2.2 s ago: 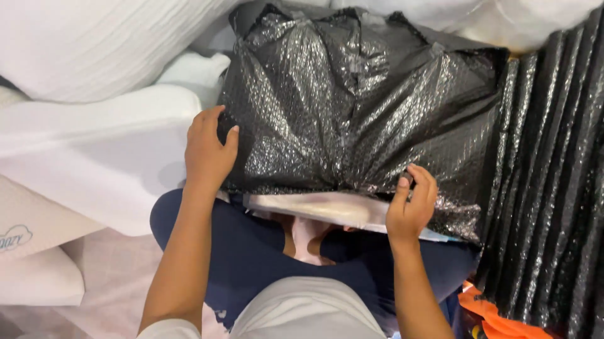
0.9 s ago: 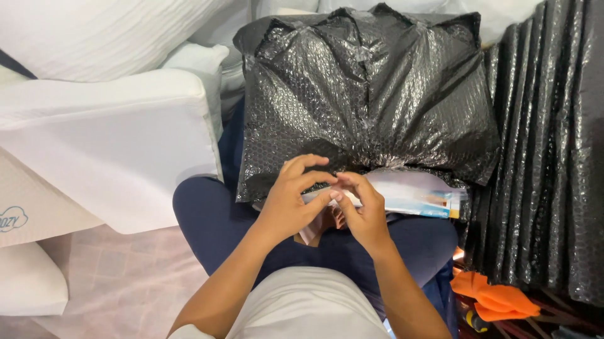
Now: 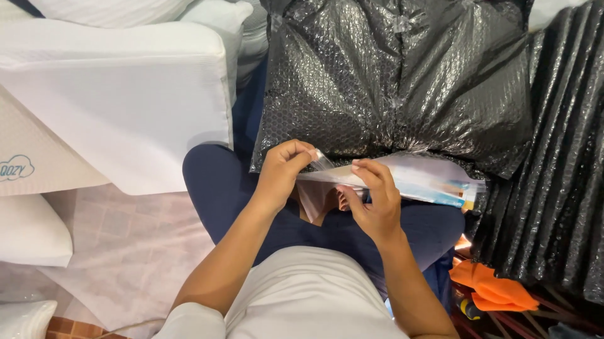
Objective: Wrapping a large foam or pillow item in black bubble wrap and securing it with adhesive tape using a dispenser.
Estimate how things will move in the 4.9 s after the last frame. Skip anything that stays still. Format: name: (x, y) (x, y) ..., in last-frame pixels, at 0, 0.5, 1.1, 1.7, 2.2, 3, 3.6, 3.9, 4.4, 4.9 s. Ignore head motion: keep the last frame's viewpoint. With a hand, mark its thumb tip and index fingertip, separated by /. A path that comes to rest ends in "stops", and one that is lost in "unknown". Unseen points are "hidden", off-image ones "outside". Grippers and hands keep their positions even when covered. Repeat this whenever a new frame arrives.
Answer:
black bubble-wrapped pillow: (396, 75) (396, 75) (399, 88) (403, 83) (399, 84) (396, 89) (393, 88) (395, 88) (402, 85) (403, 83)
piece of clear tape: (321, 161) (334, 182) (403, 179) (328, 164) (335, 155) (311, 164) (308, 163) (314, 160) (319, 158) (335, 155)
left hand: (313, 156)/(317, 161) (327, 179)/(327, 184) (303, 179)/(299, 156) (293, 161)/(290, 160) (262, 171)/(266, 157) (268, 166)/(274, 160) (257, 162)/(259, 160) (261, 166)/(262, 159) (271, 150)/(268, 144) (269, 141)/(264, 140)
right hand: (338, 184)/(352, 164) (334, 188)/(333, 190) (393, 176)/(404, 177) (331, 169)/(331, 166) (334, 159)/(337, 155) (313, 167)/(314, 167) (311, 165)/(311, 163) (318, 163)/(317, 158) (319, 161)/(321, 156) (334, 170)/(337, 169)

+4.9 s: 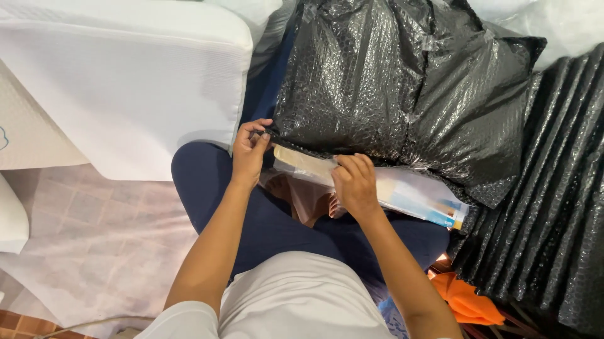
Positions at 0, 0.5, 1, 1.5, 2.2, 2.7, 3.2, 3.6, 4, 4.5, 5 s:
black bubble-wrapped pillow: (406, 92) (400, 92) (392, 89) (392, 92) (395, 87) (398, 82) (400, 89) (400, 80) (395, 79) (393, 80) (377, 78)
piece of clear tape: (333, 153) (351, 152) (351, 152) (319, 135) (299, 95) (294, 92) (368, 93) (332, 133) (325, 121) (258, 65) (258, 71)
left hand: (268, 132)/(264, 130) (269, 128)/(268, 122) (267, 121)/(265, 121) (268, 117)/(271, 117) (265, 119)/(268, 119) (273, 104)/(274, 108) (281, 100)/(280, 107) (278, 99)/(280, 105) (279, 98)/(284, 102) (287, 103)/(281, 104) (275, 105)/(278, 104)
right hand: (331, 168)/(335, 167) (344, 155)/(354, 155) (342, 160)/(354, 155) (306, 150)/(319, 134) (290, 132)/(303, 96) (294, 130)/(299, 94) (359, 111)/(378, 95) (318, 162)/(337, 133) (317, 146)/(327, 122) (276, 95)/(266, 66) (275, 90)/(264, 69)

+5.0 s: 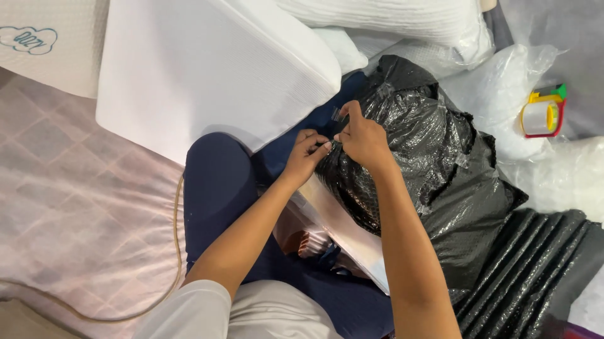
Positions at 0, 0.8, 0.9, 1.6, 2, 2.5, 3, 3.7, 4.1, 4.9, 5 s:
piece of clear tape: (338, 114) (352, 107) (350, 107) (339, 116) (346, 115) (349, 115) (348, 121) (340, 130) (338, 135) (343, 139) (343, 140)
left hand: (329, 144)/(329, 144) (330, 145)/(333, 144) (330, 145)/(334, 145) (331, 140)/(334, 143) (333, 144)/(335, 147) (333, 155)/(338, 146) (339, 166)/(342, 151) (345, 171)/(346, 149) (347, 171)/(349, 150) stops
right hand: (341, 135)/(344, 115) (352, 129)/(360, 110) (344, 132)/(358, 109) (344, 142)/(347, 119) (345, 142)/(351, 116) (347, 145)/(354, 116) (350, 125)/(351, 124) (347, 132)/(347, 130) (345, 138)/(346, 136) (353, 137)/(351, 138) (352, 137)/(350, 138)

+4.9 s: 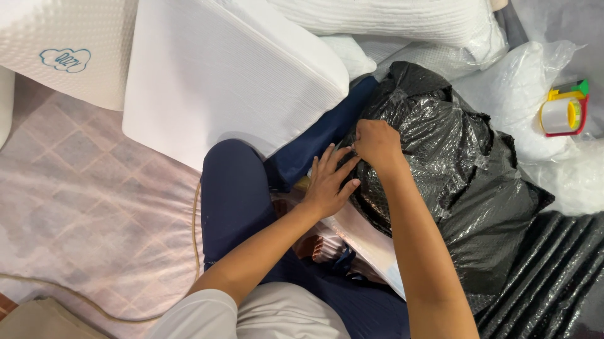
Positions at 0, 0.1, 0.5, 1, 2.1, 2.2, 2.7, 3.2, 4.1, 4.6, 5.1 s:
black bubble-wrapped pillow: (444, 177) (443, 178) (444, 177) (442, 180) (441, 182) (441, 181) (431, 199) (423, 207) (403, 198) (405, 200) (407, 193)
left hand: (358, 180)/(360, 157) (358, 180)/(360, 158) (357, 180)/(360, 158) (357, 181)/(360, 159) (355, 180)/(359, 160) (354, 181)/(358, 161) (344, 173)/(352, 153) (347, 181)/(351, 155) (355, 189)/(377, 158) (371, 225)/(397, 212) (375, 213)/(401, 201)
right hand: (364, 141)/(361, 142) (363, 141)/(361, 142) (362, 143)/(360, 141) (361, 144)/(360, 145) (365, 138)/(369, 131) (370, 128)/(375, 126) (421, 212)/(423, 213) (373, 269)/(403, 270) (375, 317)/(410, 320) (397, 326)/(399, 324) (385, 333)/(396, 332)

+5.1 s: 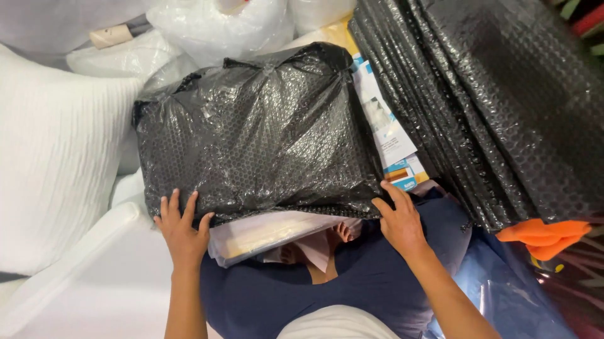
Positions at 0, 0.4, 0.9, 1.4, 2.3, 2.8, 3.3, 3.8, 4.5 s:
black bubble-wrapped pillow: (260, 137) (257, 138) (251, 138) (249, 133) (256, 140) (262, 148) (272, 137) stops
yellow, red and green tape dispenser: outside outside outside outside outside outside outside outside (282, 171)
left hand: (211, 213)/(196, 193) (344, 219)/(344, 201) (356, 201)/(356, 194) (374, 216)/(372, 171) (357, 199)/(358, 173) (308, 165)/(308, 145) (200, 159)/(202, 143) (214, 170)/(216, 156) (234, 168)/(250, 148)
right hand: (385, 207)/(374, 200) (386, 205)/(376, 204) (390, 204)/(384, 196) (389, 183)/(385, 183) (363, 159)/(371, 164) (369, 144)/(369, 135) (247, 33)/outside outside (282, 197)/(283, 179)

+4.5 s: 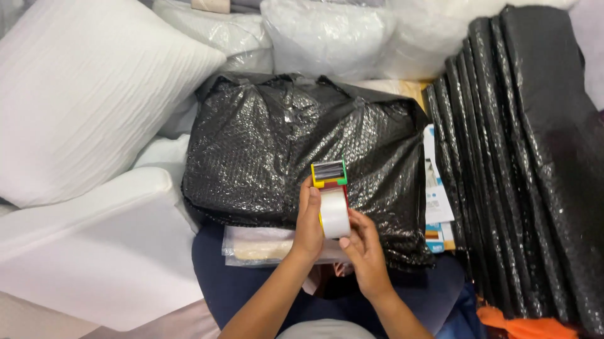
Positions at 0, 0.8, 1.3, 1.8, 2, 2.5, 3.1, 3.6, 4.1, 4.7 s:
yellow, red and green tape dispenser: (332, 200) (350, 246) (343, 253) (339, 257) (338, 256) (337, 255) stops
left hand: (310, 190)/(319, 171) (347, 237)/(346, 216) (336, 240)/(342, 225) (334, 244)/(342, 232) (334, 244)/(341, 230) (346, 250)/(339, 231) (338, 244)/(331, 226) (341, 247)/(334, 228) stops
right hand: (342, 231)/(344, 212) (366, 234)/(370, 228) (360, 241)/(365, 241) (360, 236)/(362, 237) (360, 236)/(363, 237) (362, 244)/(356, 240) (364, 249)/(360, 223) (349, 238)/(350, 239) stops

